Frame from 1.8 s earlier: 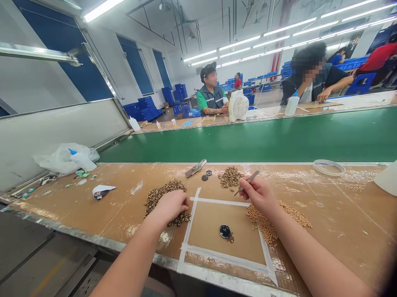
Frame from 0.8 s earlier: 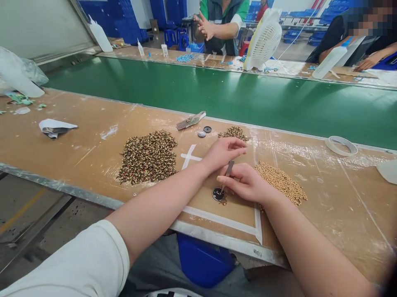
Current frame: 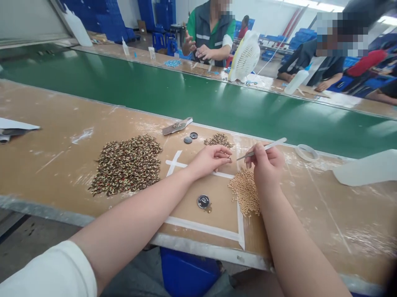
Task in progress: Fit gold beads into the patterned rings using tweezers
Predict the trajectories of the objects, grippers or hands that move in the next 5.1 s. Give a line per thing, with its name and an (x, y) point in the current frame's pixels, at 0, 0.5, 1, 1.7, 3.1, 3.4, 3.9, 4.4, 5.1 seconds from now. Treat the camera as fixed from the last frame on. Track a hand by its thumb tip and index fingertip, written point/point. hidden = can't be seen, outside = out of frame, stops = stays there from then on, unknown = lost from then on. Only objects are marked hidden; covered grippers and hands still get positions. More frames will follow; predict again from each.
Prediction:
metal tweezers: (261, 149) (254, 149) (253, 149) (253, 149) (253, 149) (257, 148) (265, 146) (251, 152) (252, 149)
tiny gold bead: hidden hidden hidden hidden hidden hidden hidden (242, 168) (234, 159)
left hand: (232, 160)/(231, 156) (233, 160)/(231, 155) (233, 161)/(230, 155) (232, 160)/(227, 156) (233, 162)/(231, 156) (233, 161)/(233, 155) (231, 160)/(231, 156) (224, 160)/(224, 160) (234, 156)/(233, 165)
right hand: (257, 144)/(251, 154) (252, 142)/(246, 154) (251, 143)/(245, 154) (249, 143)/(244, 154) (248, 143)/(243, 155) (253, 142)/(247, 152) (261, 140)/(255, 152) (247, 149)/(253, 162) (250, 143)/(245, 154)

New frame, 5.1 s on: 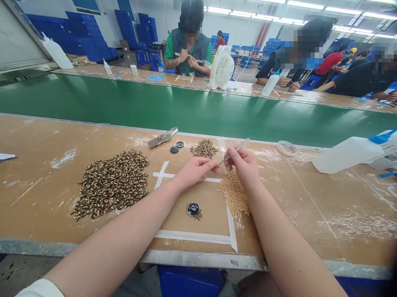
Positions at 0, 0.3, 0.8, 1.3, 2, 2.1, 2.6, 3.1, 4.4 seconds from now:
metal tweezers: (233, 153) (231, 155) (235, 152) (236, 158) (234, 162) (234, 162) (236, 155) (213, 173) (206, 184)
left hand: (217, 161)/(219, 169) (219, 163)/(218, 172) (216, 158)/(213, 170) (215, 158)/(217, 168) (215, 157)/(217, 168) (215, 158)/(217, 168) (213, 156)/(216, 168) (185, 155)/(180, 159) (209, 172)/(211, 168)
right hand: (229, 147)/(227, 157) (228, 149)/(225, 160) (231, 149)/(226, 157) (228, 156)/(224, 161) (223, 161)/(220, 165) (223, 161)/(220, 165) (230, 152)/(225, 161) (209, 169)/(210, 179) (199, 185)/(205, 194)

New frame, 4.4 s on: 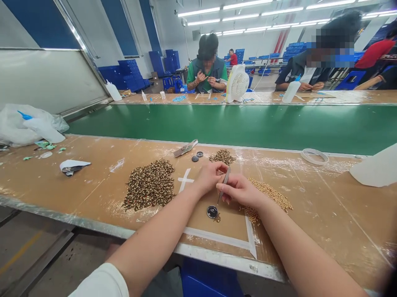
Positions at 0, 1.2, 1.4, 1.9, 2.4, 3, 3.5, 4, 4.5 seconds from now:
metal tweezers: (223, 186) (247, 161) (245, 160) (242, 161) (241, 162) (241, 162) (241, 162) (254, 159) (244, 166)
right hand: (217, 187)/(223, 196) (242, 158)/(242, 168) (240, 157)/(240, 167) (236, 158)/(237, 169) (235, 159)/(236, 169) (234, 159)/(237, 170) (235, 159)/(237, 169) (248, 156)/(252, 168) (239, 165)/(251, 175)

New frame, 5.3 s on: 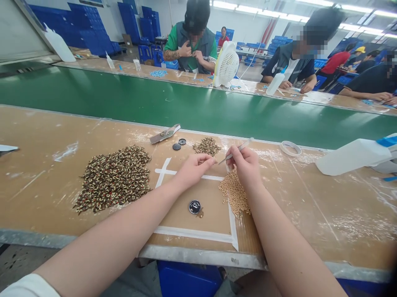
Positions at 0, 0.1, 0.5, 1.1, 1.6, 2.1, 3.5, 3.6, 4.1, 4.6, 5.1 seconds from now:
metal tweezers: (235, 152) (235, 152) (236, 151) (234, 153) (226, 158) (221, 164) (238, 151) (238, 151) stops
small patterned ring: (215, 160) (215, 162) (216, 162) (216, 164) (203, 149) (202, 148) (216, 161) (216, 161) (215, 161) (216, 162) (217, 164)
left hand: (215, 160)/(216, 165) (216, 159)/(219, 167) (218, 160)/(217, 170) (217, 159)/(214, 171) (204, 146)/(202, 156) (204, 146)/(201, 156) (216, 159)/(216, 168) (216, 159)/(214, 169) (217, 159)/(213, 171) (219, 161)/(212, 172) (219, 162)/(215, 173)
right hand: (232, 146)/(228, 157) (234, 146)/(228, 156) (234, 146)/(228, 155) (234, 145)/(228, 155) (219, 158)/(228, 169) (215, 163)/(228, 172) (234, 148)/(228, 156) stops

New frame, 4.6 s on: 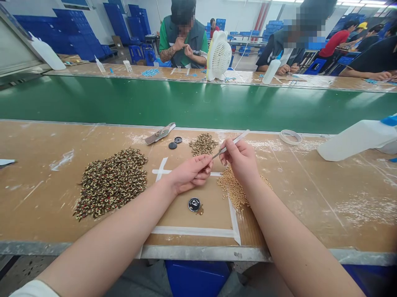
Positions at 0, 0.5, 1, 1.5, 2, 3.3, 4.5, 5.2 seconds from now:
metal tweezers: (230, 144) (230, 146) (227, 149) (217, 162) (214, 164) (201, 185) (233, 144) (232, 145)
small patterned ring: (212, 158) (212, 160) (203, 148) hidden hidden hidden hidden hidden
small patterned ring: hidden hidden hidden hidden hidden (210, 151) (216, 160) (214, 159)
left hand: (214, 157)/(209, 168) (214, 158)/(212, 169) (205, 147)/(202, 159) (148, 178)/(145, 180) (149, 199)/(148, 201) (211, 151)/(209, 152) (218, 164)/(215, 160) (219, 162)/(213, 157)
right hand: (227, 139)/(223, 150) (227, 139)/(224, 152) (224, 144)/(220, 156) (212, 155)/(213, 168) (208, 161)/(210, 172) (192, 192)/(204, 199) (230, 139)/(227, 151) (229, 139)/(225, 151)

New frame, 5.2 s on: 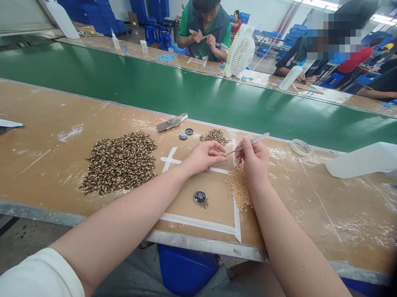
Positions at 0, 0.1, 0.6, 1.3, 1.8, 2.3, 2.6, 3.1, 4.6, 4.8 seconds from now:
metal tweezers: (247, 144) (247, 145) (246, 145) (246, 146) (247, 146) (251, 143) (247, 146) (231, 155) (243, 145) (245, 145)
small patterned ring: (225, 155) (225, 155) (224, 156) (224, 159) (226, 159) (226, 158) (224, 158) (215, 152) (224, 150) (225, 151)
left hand: (230, 160)/(224, 154) (230, 160)/(225, 154) (228, 160)/(223, 154) (229, 162)/(221, 154) (230, 163)/(222, 156) (227, 162)/(227, 158) (223, 162)/(224, 160) (216, 155)/(216, 151) (226, 148)/(221, 159) (227, 151)/(220, 162)
right hand: (246, 138)/(239, 149) (245, 138)/(238, 149) (244, 139)/(237, 150) (242, 141)/(236, 153) (244, 140)/(238, 151) (248, 137)/(242, 147) (241, 141)/(239, 153) (224, 154)/(235, 165) (250, 137)/(239, 145) (250, 137)/(239, 145)

